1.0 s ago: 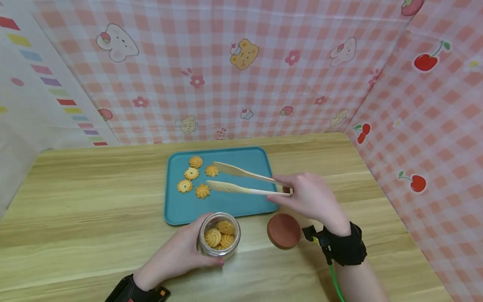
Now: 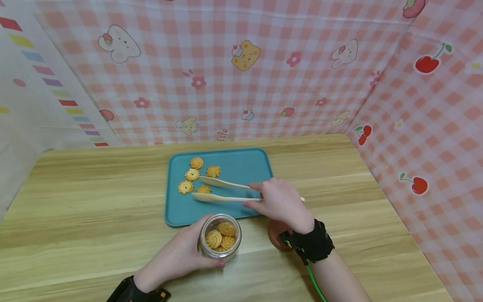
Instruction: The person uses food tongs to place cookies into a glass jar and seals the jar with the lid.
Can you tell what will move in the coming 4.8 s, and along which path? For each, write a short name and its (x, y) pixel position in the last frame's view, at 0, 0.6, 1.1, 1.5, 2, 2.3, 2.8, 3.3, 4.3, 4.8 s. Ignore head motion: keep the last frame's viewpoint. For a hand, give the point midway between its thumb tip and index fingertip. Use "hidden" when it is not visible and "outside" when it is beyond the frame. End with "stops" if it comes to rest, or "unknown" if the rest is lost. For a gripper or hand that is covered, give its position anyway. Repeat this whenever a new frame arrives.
wooden food tongs: (245, 193) (246, 191) (254, 195) (251, 194) (261, 190) (270, 189) (266, 202) (265, 199) (279, 192) (277, 210)
golden star-shaped cookie: (204, 191) (204, 190) (210, 194) (209, 193) (214, 187) (221, 207) (221, 207) (221, 201) (225, 188) (218, 217)
right hand: (244, 194) (245, 192) (253, 196) (250, 196) (260, 192) (269, 194) (265, 203) (263, 201) (277, 194) (280, 211)

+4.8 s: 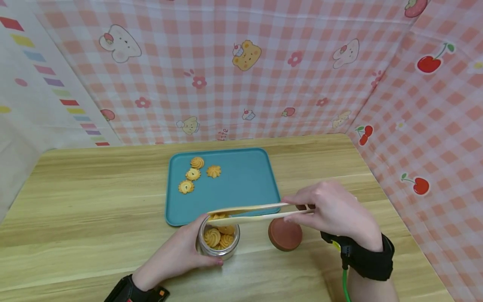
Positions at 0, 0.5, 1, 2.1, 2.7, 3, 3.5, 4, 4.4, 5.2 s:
wooden food tongs: (278, 210) (276, 208) (274, 181) (251, 178) (250, 179) (252, 179) (262, 180) (270, 192) (272, 210) (271, 208)
golden star-shaped cookie: (214, 171) (214, 171) (214, 171) (214, 171) (214, 170) (214, 170) (215, 174) (216, 192) (215, 221) hidden
right hand: (281, 211) (278, 208) (272, 185) (249, 184) (249, 185) (251, 184) (260, 183) (272, 194) (275, 211) (275, 208)

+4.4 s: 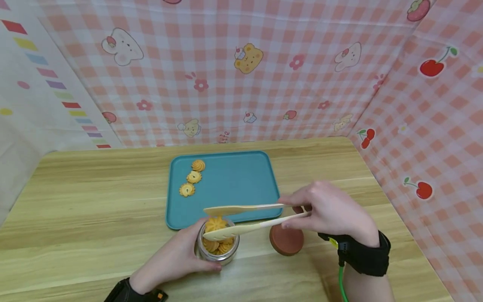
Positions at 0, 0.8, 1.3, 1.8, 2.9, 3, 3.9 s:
wooden food tongs: (273, 214) (273, 212) (267, 191) (248, 187) (229, 188) (229, 187) (234, 188)
right hand: (277, 215) (277, 212) (266, 193) (247, 189) (229, 188) (229, 188) (233, 189)

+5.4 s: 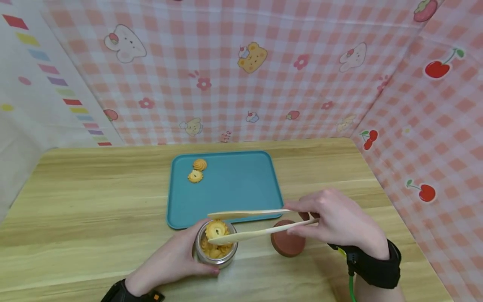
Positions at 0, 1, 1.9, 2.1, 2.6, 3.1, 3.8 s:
wooden food tongs: (278, 220) (276, 213) (252, 189) (246, 184) (238, 179) stops
pale ring-shaped cookie: (217, 231) (210, 246) stops
right hand: (281, 219) (279, 212) (250, 189) (244, 186) (237, 180) stops

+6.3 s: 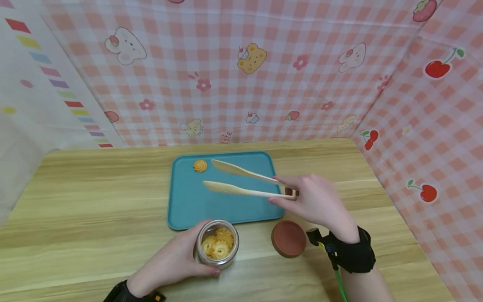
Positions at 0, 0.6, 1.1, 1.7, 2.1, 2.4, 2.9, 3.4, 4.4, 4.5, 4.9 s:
wooden food tongs: (267, 186) (244, 170) (238, 169) (246, 172) (270, 195) (277, 216) (279, 212) (293, 178) (308, 190) (311, 199) (311, 199)
golden swirl cookie: (200, 166) (200, 166) (200, 166) (202, 165) (214, 194) (217, 222) (224, 248) stops
right hand: (268, 190) (242, 172) (237, 173) (244, 175) (272, 195) (281, 215) (281, 210) (294, 183) (297, 196) (288, 206) (277, 232)

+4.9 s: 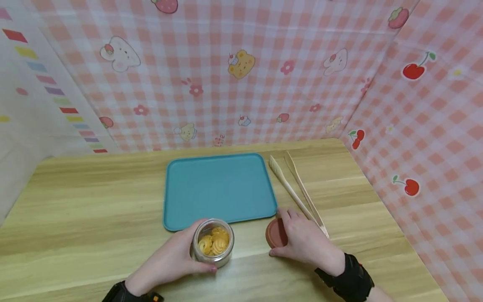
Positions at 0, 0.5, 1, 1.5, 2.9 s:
round brown jar lid: (281, 234) (238, 231) (214, 242) stops
right hand: (271, 230) (231, 226) (208, 241) stops

